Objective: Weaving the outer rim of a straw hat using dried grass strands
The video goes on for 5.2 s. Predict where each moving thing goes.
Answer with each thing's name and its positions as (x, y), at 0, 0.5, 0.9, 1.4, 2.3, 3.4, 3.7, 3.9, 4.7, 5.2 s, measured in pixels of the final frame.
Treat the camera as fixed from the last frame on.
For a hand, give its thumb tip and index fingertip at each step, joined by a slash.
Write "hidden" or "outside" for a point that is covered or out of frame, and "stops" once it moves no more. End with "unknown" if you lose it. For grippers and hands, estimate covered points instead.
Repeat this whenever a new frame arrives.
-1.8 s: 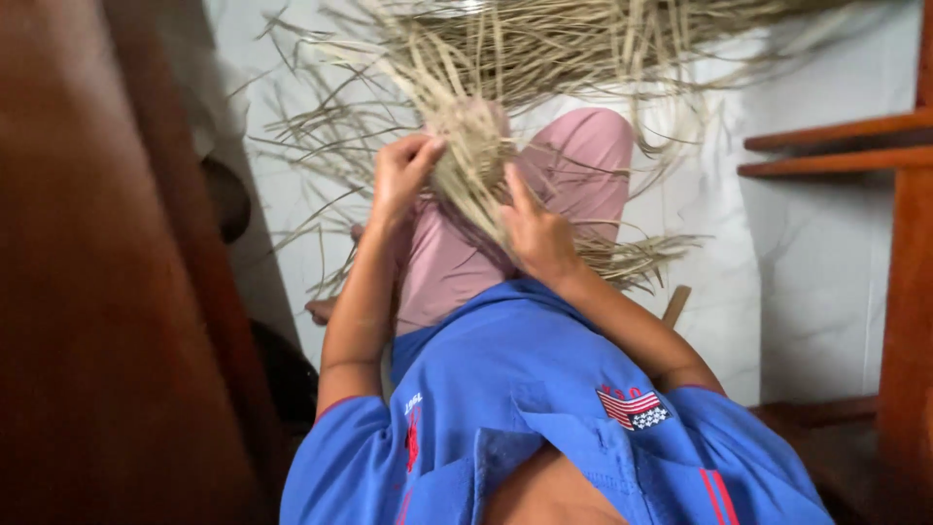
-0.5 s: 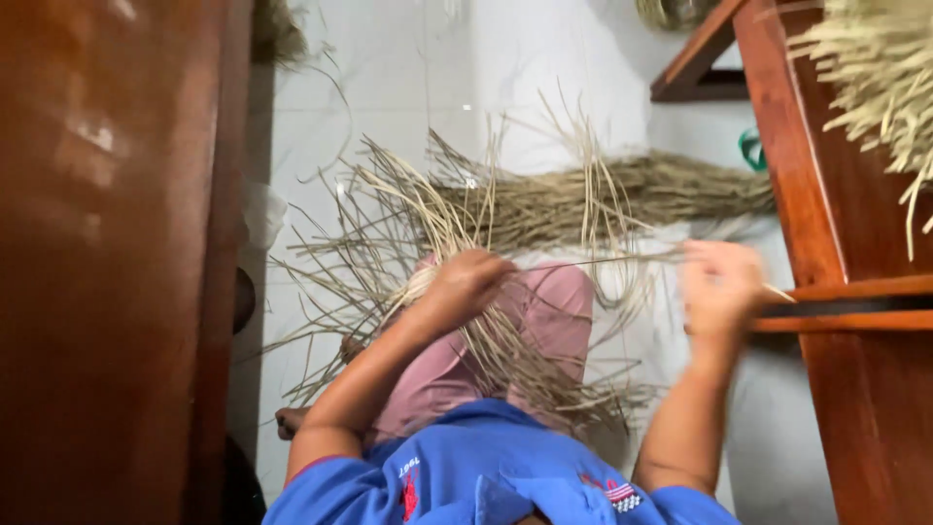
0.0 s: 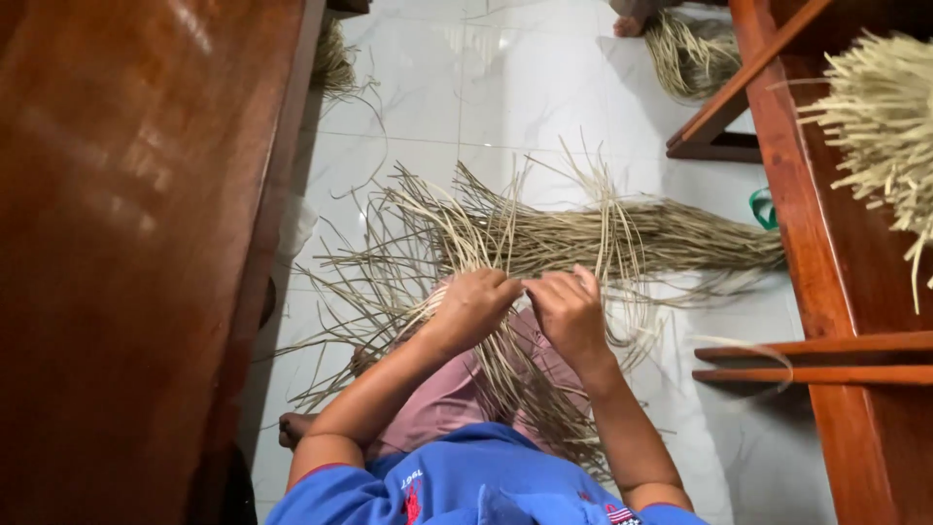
dried grass strand: (525, 283) (517, 289) (543, 295) (413, 332) (624, 402) (468, 302) (477, 299) (504, 299) (544, 293) hidden
left hand: (507, 290)/(511, 288) (508, 295)/(499, 289) (524, 302)/(528, 311) (54, 374)/(56, 366) (561, 288)/(568, 282) (445, 292)/(442, 288) (465, 302)/(464, 306) (462, 307)/(463, 314) (467, 316)/(468, 316) (462, 316)/(470, 323)
right hand: (539, 289)/(527, 281) (526, 294)/(522, 289) (558, 276)/(554, 276) (717, 350)/(718, 344) (623, 271)/(621, 265) (483, 304)/(483, 303) (494, 296)/(497, 297) (539, 284)/(540, 290) (530, 263)/(524, 265) (478, 317)/(477, 315)

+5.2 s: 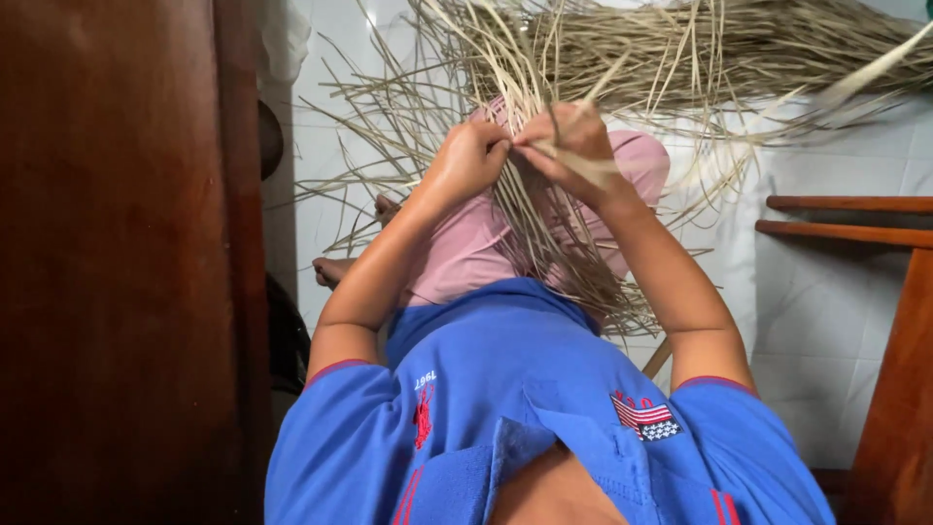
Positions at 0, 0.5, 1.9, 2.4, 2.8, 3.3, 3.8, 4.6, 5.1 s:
left hand: (496, 148)/(507, 156) (508, 149)/(516, 145) (533, 156)/(529, 157) (511, 143)/(518, 156) (518, 147)/(523, 143) (513, 146)/(517, 158) (527, 151)/(533, 158) (548, 153)/(524, 163) (412, 25)/(433, 42)
right hand: (518, 149)/(517, 145) (528, 94)/(529, 81) (521, 121)/(523, 115) (527, 145)/(523, 133) (525, 133)/(531, 129) (527, 149)/(537, 151) (551, 93)/(553, 103) (552, 165)/(567, 176) (506, 218)/(540, 239)

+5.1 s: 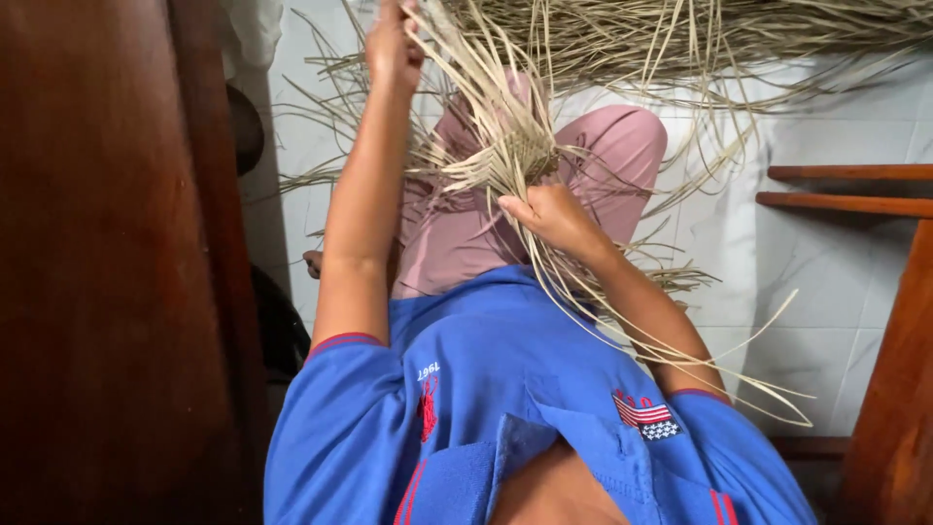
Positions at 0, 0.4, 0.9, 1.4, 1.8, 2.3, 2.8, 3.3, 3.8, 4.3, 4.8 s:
dried grass strand: hidden hidden hidden (694, 118) (726, 198) (702, 117) (611, 144) (374, 214) (693, 185) (630, 154) (519, 205)
left hand: outside/(419, 14) (527, 132)/(514, 149) (540, 158)/(522, 149) (485, 112)/(487, 107) (658, 203)/(682, 185) (541, 128)/(540, 119) (596, 169)/(593, 168) (32, 297)/outside (525, 59)/(545, 47) (516, 133)/(531, 116) (358, 127)/(334, 91)
right hand: (502, 202)/(537, 223) (497, 227)/(531, 220) (693, 177)/(688, 176) (699, 124)/(688, 124) (790, 206)/(775, 200) (841, 112)/(852, 109) (633, 117)/(625, 115) (819, 140)/(821, 131) (790, 50)/(774, 41) (772, 51)/(775, 52) (583, 160)/(588, 152)

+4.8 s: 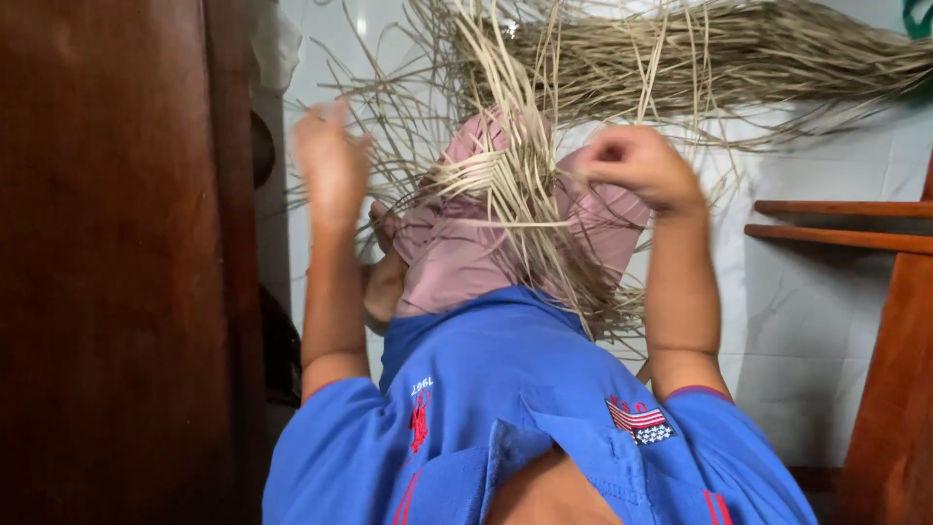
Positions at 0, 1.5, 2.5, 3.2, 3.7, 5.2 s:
dried grass strand: (518, 223) (535, 149) hidden hidden hidden hidden
left hand: (366, 147)/(346, 113) (495, 160)/(501, 162) (500, 164)/(505, 162) (499, 162)/(504, 159) (502, 161)/(506, 161) (506, 157)/(513, 159)
right hand: (579, 181)/(584, 173) (603, 118)/(617, 99) (538, 150)/(533, 161) (517, 153)/(526, 145) (515, 145)/(513, 140) (528, 162)/(521, 167)

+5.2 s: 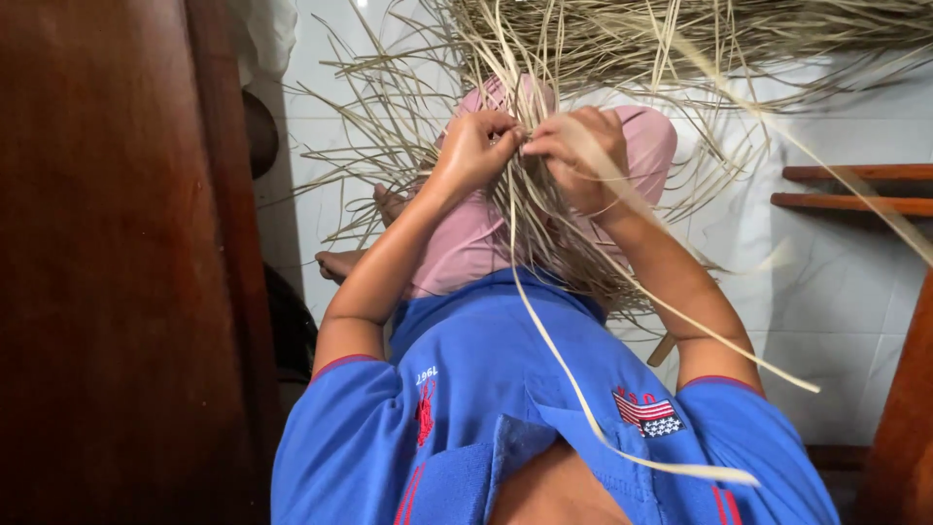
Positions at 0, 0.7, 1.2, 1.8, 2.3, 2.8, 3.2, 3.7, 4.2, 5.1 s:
partly woven straw hat: (522, 155) (531, 151) (531, 153) (534, 154) (589, 155) (566, 180) stops
dried grass strand: hidden hidden hidden hidden hidden hidden (719, 77) (820, 140) (608, 129) (417, 164)
left hand: (513, 138)/(520, 139) (526, 127)/(520, 133) (540, 138)/(523, 147) (470, 58)/(466, 83) (533, 134)/(492, 142) (446, 115)/(436, 98) (482, 121)/(483, 116) (597, 106)/(595, 103) (589, 146)/(587, 136) outside
right hand: (537, 143)/(529, 148) (546, 139)/(543, 141) (536, 165)/(552, 171) (510, 206)/(538, 220) (609, 294)/(612, 276) (692, 107)/(702, 95) (733, 87)/(725, 81) outside (616, 145)/(613, 136) (864, 105)/(880, 90)

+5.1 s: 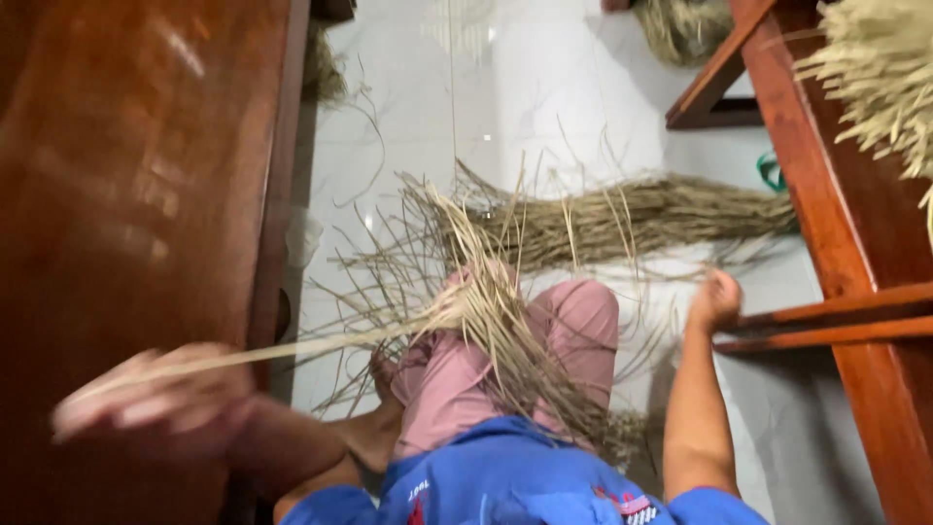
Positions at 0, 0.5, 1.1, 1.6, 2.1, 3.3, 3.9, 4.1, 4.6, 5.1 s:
dried grass strand: (401, 330) (536, 273) (537, 264) (444, 320) (499, 336) (621, 267) (527, 304) (513, 273) (464, 227) (444, 254)
left hand: (114, 393)/(91, 404) (488, 262)/(501, 259) (451, 284)/(458, 271) (324, 327)/(322, 330) (490, 348)/(498, 331) (396, 305)/(393, 300) (509, 280)/(526, 287) (493, 205)/(507, 217) (423, 69)/(435, 78) (355, 91)/(363, 101)
right hand: (712, 281)/(715, 271) (574, 253)/(571, 252) (639, 246)/(628, 248) (574, 318)/(574, 325) (499, 342)/(496, 339) (865, 251)/(842, 258) (515, 326)/(522, 323) (506, 338)/(512, 333) (525, 411)/(525, 408) (534, 425)/(538, 423)

